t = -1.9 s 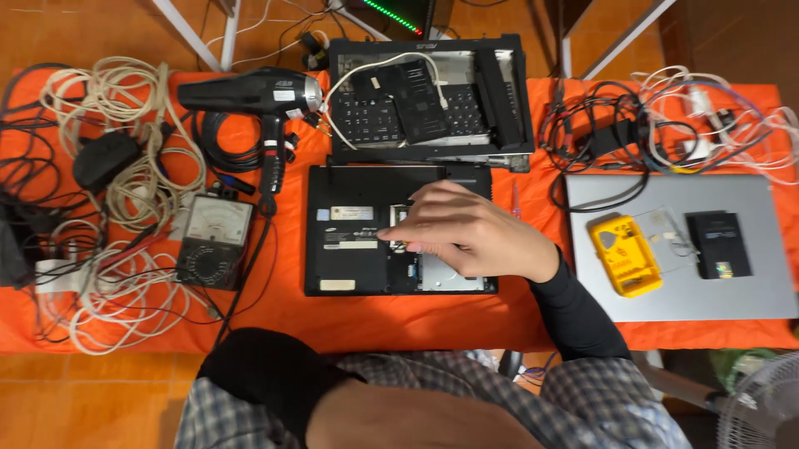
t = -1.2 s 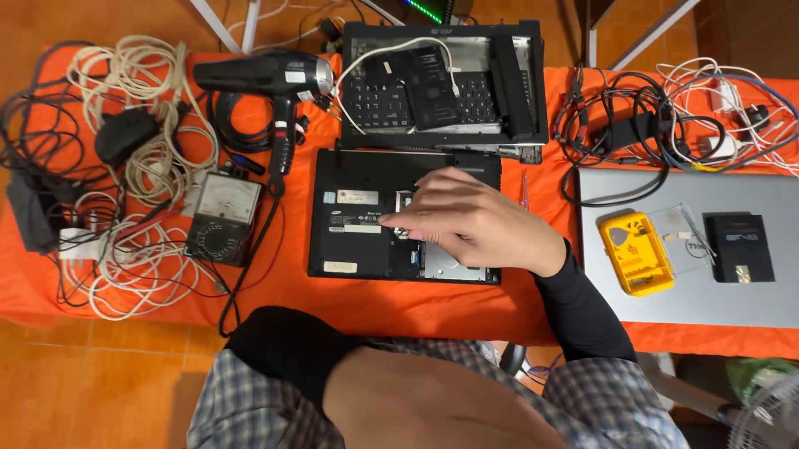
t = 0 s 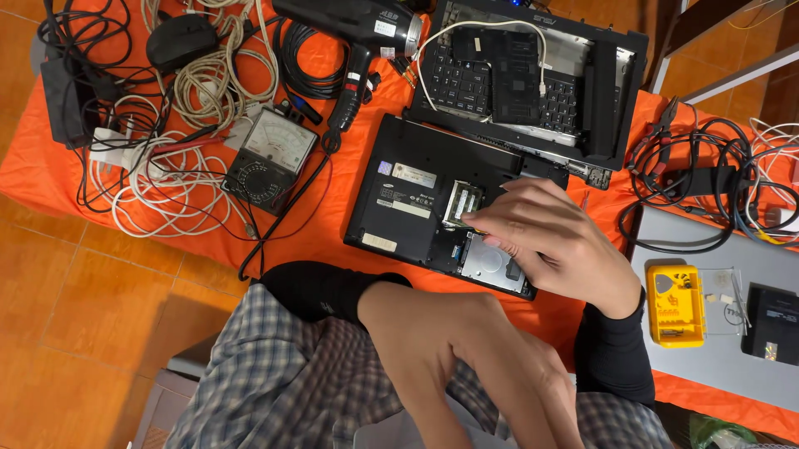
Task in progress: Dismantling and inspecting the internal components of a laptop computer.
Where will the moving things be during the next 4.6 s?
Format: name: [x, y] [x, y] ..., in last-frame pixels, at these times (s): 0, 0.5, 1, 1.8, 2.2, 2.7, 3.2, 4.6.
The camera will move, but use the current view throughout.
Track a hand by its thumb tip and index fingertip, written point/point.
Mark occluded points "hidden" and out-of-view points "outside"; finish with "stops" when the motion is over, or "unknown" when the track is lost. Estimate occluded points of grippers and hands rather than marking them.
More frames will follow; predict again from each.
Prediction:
yellow and red screwdriver: [483, 237] [479, 238] [483, 232] [481, 227] [473, 232] [494, 228] [484, 203] [485, 187]
left hand: [525, 425]/[573, 415] [492, 444]/[514, 440] outside/[494, 442] [476, 443]/[502, 424] [465, 173]/[455, 152] [402, 96]/[406, 78] [373, 107]/[375, 124] [383, 103]/[392, 93]
right hand: [497, 239]/[469, 216] [499, 237]/[467, 217] [502, 240]/[472, 220] [492, 238]/[475, 210] [490, 234]/[473, 221] [494, 232]/[481, 220] [488, 205]/[480, 181] [468, 192]/[477, 150]

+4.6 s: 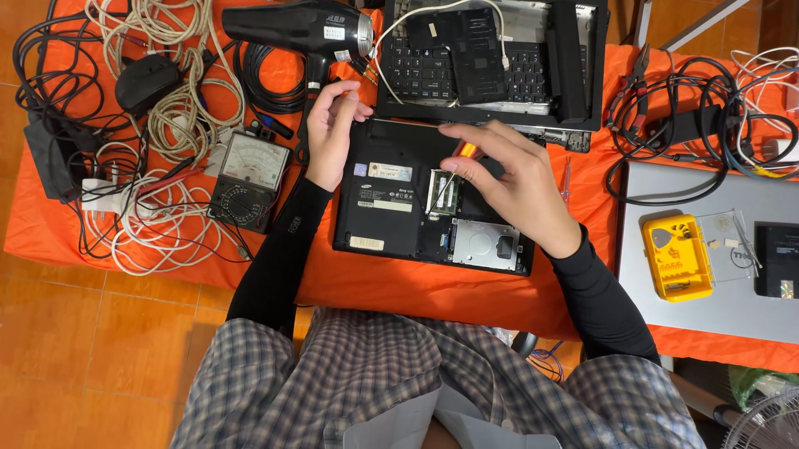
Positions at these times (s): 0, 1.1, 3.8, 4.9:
right hand: [444, 171]/[444, 127] [458, 157]/[447, 129] [463, 161]/[452, 130] [456, 164]/[449, 129]

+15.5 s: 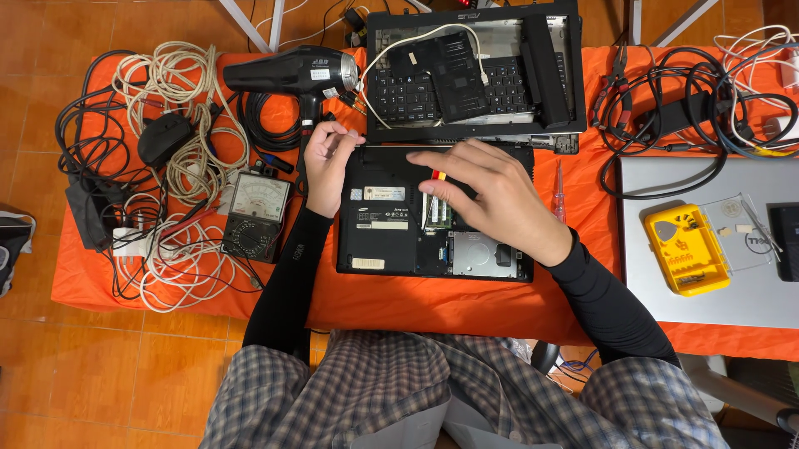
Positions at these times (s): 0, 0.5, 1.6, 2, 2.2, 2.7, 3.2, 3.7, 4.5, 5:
right hand: [425, 191]/[416, 157] [429, 188]/[417, 155] [427, 191]/[413, 153] [427, 190]/[414, 158] [423, 196]/[415, 161] [430, 183]/[417, 147] [428, 188]/[421, 156] [433, 192]/[420, 151] [442, 200]/[428, 168] [438, 200]/[423, 178]

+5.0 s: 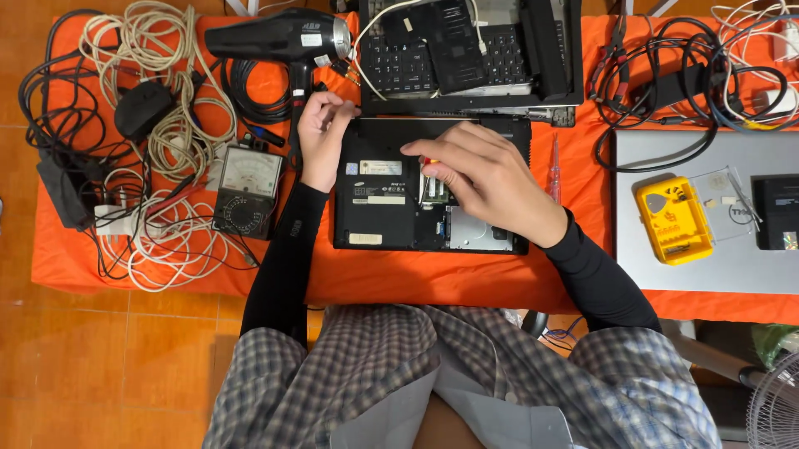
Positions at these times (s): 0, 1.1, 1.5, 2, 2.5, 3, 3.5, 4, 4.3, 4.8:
yellow and red screwdriver: [431, 168] [431, 154] [443, 145] [495, 132] [532, 123] [553, 117] [572, 112] [600, 114] [664, 153] [785, 293]
left hand: [350, 104]/[343, 105] [351, 110]/[345, 107] [344, 108]/[334, 125] [354, 166]/[337, 137] [342, 185]/[327, 155] [325, 180]/[308, 150] [307, 179]/[301, 158] [328, 186]/[321, 160] [358, 191]/[343, 158] [378, 199]/[345, 159]
right hand: [425, 171]/[411, 148] [428, 152]/[415, 107] [442, 136]/[452, 121] [600, 101]/[596, 114] [559, 116]/[558, 135] [562, 115]/[555, 134] [608, 114]/[589, 131] [638, 120]/[623, 117] [736, 182]/[726, 172] outside

